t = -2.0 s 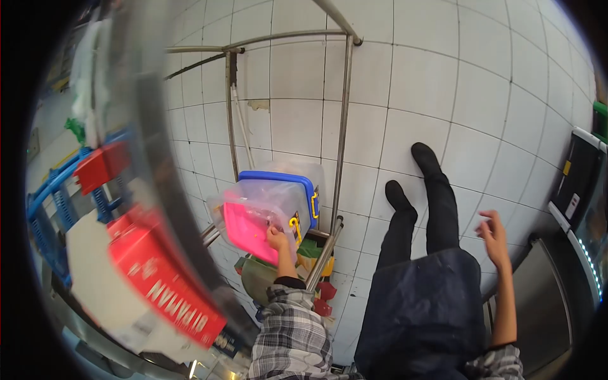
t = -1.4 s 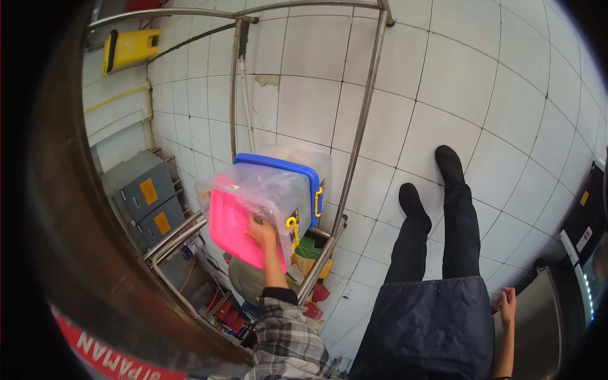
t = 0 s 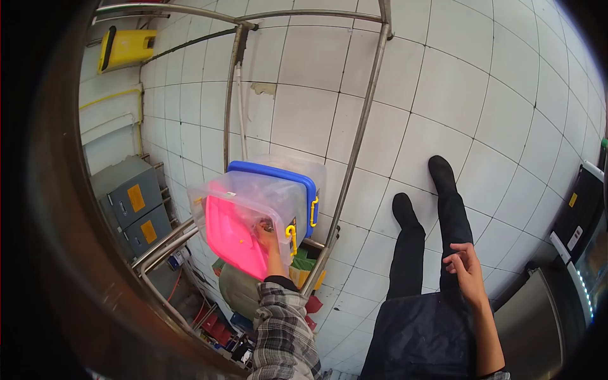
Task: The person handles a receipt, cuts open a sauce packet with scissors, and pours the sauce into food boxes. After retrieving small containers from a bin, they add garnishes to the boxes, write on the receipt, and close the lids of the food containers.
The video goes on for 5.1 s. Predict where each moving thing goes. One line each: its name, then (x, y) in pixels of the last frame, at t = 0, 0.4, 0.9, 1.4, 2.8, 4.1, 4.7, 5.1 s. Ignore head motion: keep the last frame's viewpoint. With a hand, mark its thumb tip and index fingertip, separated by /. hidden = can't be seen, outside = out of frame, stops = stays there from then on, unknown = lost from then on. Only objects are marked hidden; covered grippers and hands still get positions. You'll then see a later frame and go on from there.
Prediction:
short paper receipt: hidden hidden (204, 358) (204, 358) (204, 358) (204, 357) (208, 342) (183, 378)
small green sauce packet: hidden hidden outside outside (165, 371) stops
small green sauce packet: (266, 226) (274, 271) outside (211, 363) (139, 322) stops
left hand: (276, 223)/(264, 220) (278, 245)/(264, 243) outside outside outside (212, 374)/(207, 371) (207, 351)/(206, 351) outside
right hand: (455, 252)/(452, 244) (474, 267)/(472, 256) outside outside unknown

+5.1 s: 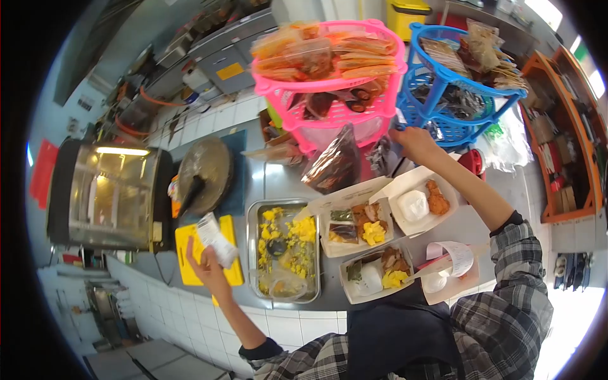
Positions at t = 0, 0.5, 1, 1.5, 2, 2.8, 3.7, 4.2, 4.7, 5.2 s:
short paper receipt: (218, 240) (460, 258) (467, 238) (464, 245) (462, 249) hidden (456, 251) (461, 222) (496, 217) (496, 217)
black pen: (400, 127) (512, 180) (528, 242) (508, 241) (505, 247) (510, 252) (509, 256) (504, 248) (506, 189) (506, 189)
left hand: (209, 246)/(192, 235) (522, 299)/(529, 276) (494, 256)/(495, 230) (501, 255)/(490, 231) (499, 255)/(491, 231) unknown
right hand: (402, 149)/(395, 133) (550, 191)/(552, 179) (543, 224)/(538, 217) (511, 232)/(508, 232) (500, 239)/(502, 237) (503, 242)/(504, 238) (503, 245)/(505, 241) (505, 238)/(506, 232) (424, 308)/(420, 308) (433, 276)/(433, 263)

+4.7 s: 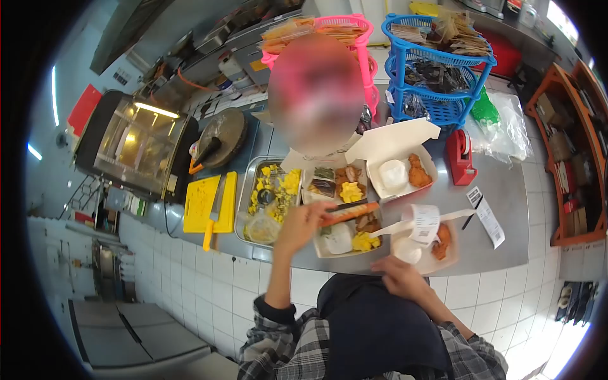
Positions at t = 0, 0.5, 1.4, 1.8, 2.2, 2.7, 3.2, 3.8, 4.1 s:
orange Mang Katsu food box: (348, 231) (348, 236) (333, 240) (332, 237) (338, 233) (335, 232) (320, 229) (276, 263) (276, 263)
orange Mang Katsu food box: (335, 183) (335, 183) (335, 183) (335, 183) (335, 183) (335, 183) (335, 183) (332, 193) (335, 238)
left hand: (324, 206)/(330, 206) (347, 252)/(347, 228) (329, 234)/(311, 222) (330, 239)/(316, 228) (332, 252)/(315, 222) (335, 263)/(344, 241) (307, 221)/(303, 208) (302, 208)/(298, 186) (305, 245)/(302, 219)
right hand: (387, 273)/(382, 269) (403, 242)/(404, 228) (372, 226)/(387, 209) (375, 240)/(382, 222) (376, 247)/(379, 233) (357, 266)/(345, 241) (374, 215)/(378, 200) (372, 196)/(375, 178) (370, 248)/(377, 229)

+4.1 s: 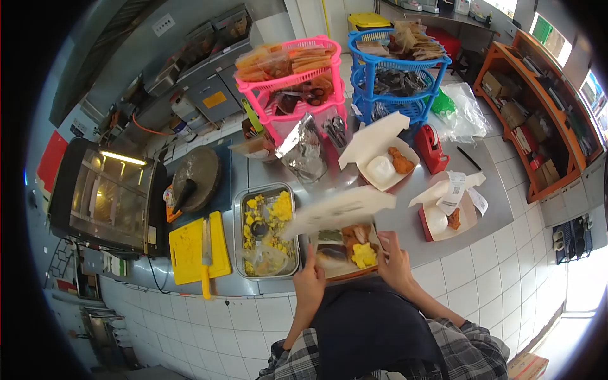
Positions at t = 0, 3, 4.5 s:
orange Mang Katsu food box: (346, 248) hidden (326, 205)
left hand: (317, 264)/(309, 239) (360, 254)/(374, 236) (325, 234)/(337, 209)
right hand: (380, 248)/(382, 228) (352, 262)/(346, 243) (354, 222)/(347, 199)

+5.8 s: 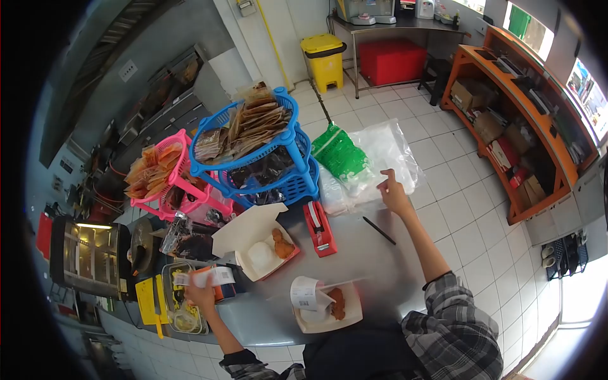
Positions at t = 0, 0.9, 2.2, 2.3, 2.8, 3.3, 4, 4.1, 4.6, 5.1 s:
short paper receipt: (206, 277) (223, 277) stops
long curled paper receipt: (306, 294) (308, 292) (195, 330) (190, 328) (177, 325) (180, 325) (182, 321) (183, 320) (201, 313) (206, 334)
clear plastic bag: (366, 193) (357, 204) hidden hidden hidden hidden hidden hidden hidden hidden
left hand: (206, 271)/(188, 266) (301, 292)/(294, 269) (212, 349)/(186, 319) (207, 348)/(181, 318) (195, 344)/(165, 312) (198, 344)/(167, 312) (199, 342)/(169, 309) (201, 341)/(171, 308) (215, 335)/(187, 302) (220, 350)/(189, 324)
right hand: (378, 188)/(381, 170) (365, 252)/(363, 241) (207, 339)/(192, 301) (204, 338)/(188, 300) (197, 341)/(180, 301) (201, 340)/(183, 300) (211, 333)/(196, 293) (220, 325)/(204, 292) (306, 201)/(290, 191) (294, 192)/(288, 180)

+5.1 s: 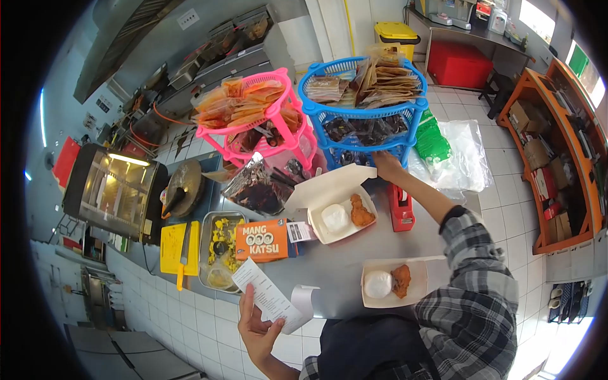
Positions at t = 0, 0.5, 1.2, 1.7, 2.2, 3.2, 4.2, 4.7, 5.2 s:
pink plastic bin lid: hidden hidden (288, 268) (305, 246) (317, 236) (328, 225) (291, 267) hidden hidden
long curled paper receipt: (269, 296) (274, 344) (282, 368) (312, 354) (322, 350) (330, 346) (294, 367) (246, 374) (292, 329)
small green sauce packet: hidden (342, 190) hidden hidden hidden hidden hidden (322, 224) (322, 224)
bunch of green sauce packets: hidden hidden hidden hidden hidden hidden (325, 285) (356, 284) (425, 151)
left hand: (284, 318)/(250, 283) (291, 358)/(253, 336) (289, 379)/(278, 373) (316, 363)/(311, 358) (325, 358)/(321, 355) (330, 354)/(331, 351) (299, 377)/(292, 371) outside/(240, 372) (282, 343)/(275, 328)
right hand: (378, 162)/(373, 150) (360, 200)/(355, 191) (322, 293)/(317, 289) (317, 250)/(314, 245) (315, 240)/(315, 236) (317, 234)/(317, 229) (320, 281)/(320, 275) (359, 297)/(347, 261) (424, 146)/(417, 133)

